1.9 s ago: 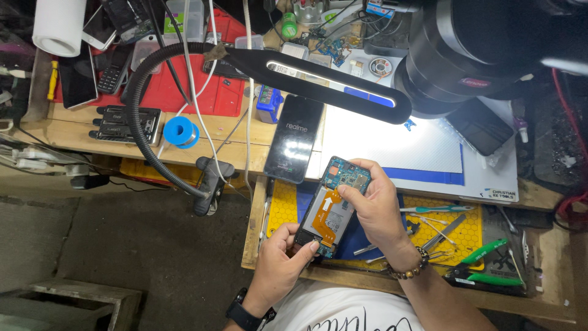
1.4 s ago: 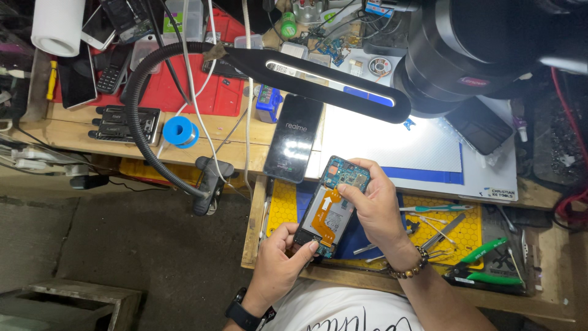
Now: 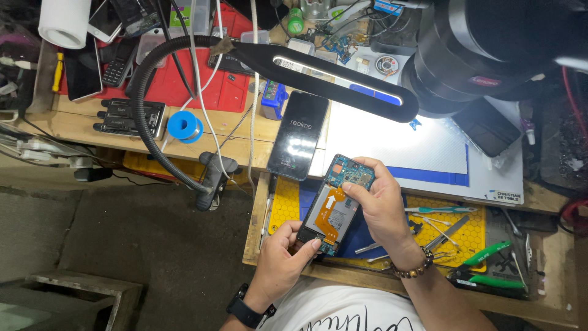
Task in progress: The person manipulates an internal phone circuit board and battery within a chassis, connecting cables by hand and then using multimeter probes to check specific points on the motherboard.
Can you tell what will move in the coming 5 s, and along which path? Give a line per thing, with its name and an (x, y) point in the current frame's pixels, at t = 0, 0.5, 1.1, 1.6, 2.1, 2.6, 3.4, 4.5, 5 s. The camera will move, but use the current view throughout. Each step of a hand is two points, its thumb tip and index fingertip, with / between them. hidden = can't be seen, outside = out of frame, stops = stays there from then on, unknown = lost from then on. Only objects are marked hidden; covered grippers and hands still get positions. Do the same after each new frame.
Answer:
right hand: (346, 184)/(349, 162) (352, 179)/(351, 162) (353, 176)/(349, 163) (348, 178)/(348, 165) (348, 178)/(346, 164) (348, 179)/(348, 164) (350, 176)/(348, 163) (356, 174)/(347, 163) (350, 180)/(347, 164)

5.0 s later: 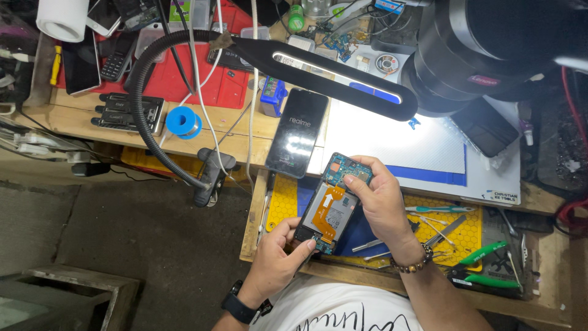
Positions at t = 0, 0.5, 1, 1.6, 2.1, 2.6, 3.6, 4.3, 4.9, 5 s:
opened smartphone with exposed circuit board and battery: (334, 203) (328, 198) (325, 197) (325, 197) (324, 198) (334, 207) (331, 207) (300, 209) (293, 191) (294, 187)
charging cable with yellowish taped plug: hidden (297, 263) (297, 263) (297, 263) (297, 264) (299, 268) hidden (280, 280) (287, 274) (294, 270)
left hand: (313, 243)/(313, 225) (307, 236)/(308, 221) (307, 236)/(308, 222) (307, 234)/(308, 222) (307, 235)/(308, 224) (309, 245)/(310, 228) (357, 244)/(342, 184) (290, 212)/(317, 178) (279, 191)/(309, 165) (292, 188)/(297, 149)
right hand: (348, 177)/(346, 161) (363, 173)/(358, 153) (376, 180)/(377, 158) (372, 179)/(371, 169) (358, 190)/(350, 189) (361, 183)/(346, 183) (352, 194)/(340, 187) (370, 190)/(345, 192) (344, 218)/(339, 231) (331, 245)/(326, 249)

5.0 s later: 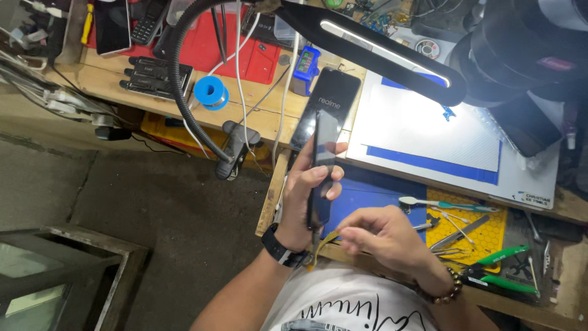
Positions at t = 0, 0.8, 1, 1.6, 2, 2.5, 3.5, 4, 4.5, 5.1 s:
opened smartphone with exposed circuit board and battery: (322, 170) (337, 167) (335, 165) (344, 178) (342, 176) (364, 180) (358, 189) (356, 187) stops
charging cable with yellowish taped plug: (315, 252) (340, 247) (331, 252) (286, 271) (294, 275) hidden hidden hidden hidden hidden
left hand: (322, 170)/(327, 132) (351, 169)/(327, 122) (349, 166)/(326, 116) (362, 206)/(359, 148) (360, 196)/(352, 147) (387, 203)/(354, 142) (357, 194)/(358, 165) (354, 191)/(354, 163) stops
right hand: (349, 232)/(342, 236) (343, 232)/(337, 227) (336, 236)/(334, 236) (296, 292)/(295, 284) (326, 272)/(327, 263) (378, 182)/(372, 174) outside outside outside outside

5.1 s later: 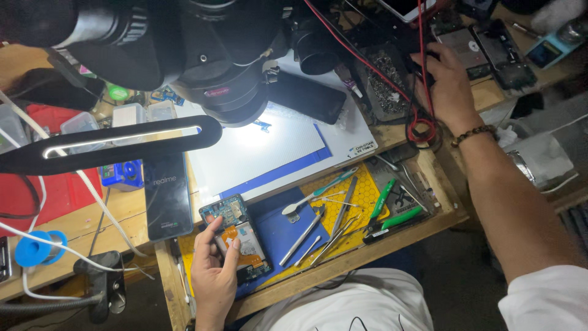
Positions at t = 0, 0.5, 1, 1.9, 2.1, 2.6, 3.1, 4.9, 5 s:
left hand: (237, 243)/(222, 219) (239, 243)/(225, 218) (239, 243)/(224, 220) (239, 243)/(225, 219) (239, 245)/(224, 221) (239, 243)/(223, 219) (239, 245)/(224, 220) (228, 244)/(192, 214) (228, 243)/(193, 214)

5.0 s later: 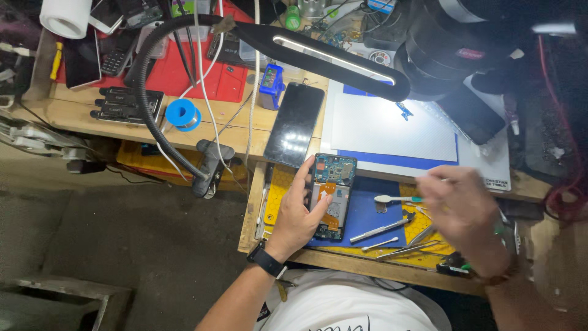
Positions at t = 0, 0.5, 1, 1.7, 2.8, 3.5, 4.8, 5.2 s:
right hand: (433, 186)/(432, 179) (362, 188)/(340, 168) (362, 187)/(336, 168) (369, 180)/(338, 162) (364, 188)/(337, 166) (366, 184)/(338, 164) (360, 187)/(336, 163) (361, 186)/(340, 162)

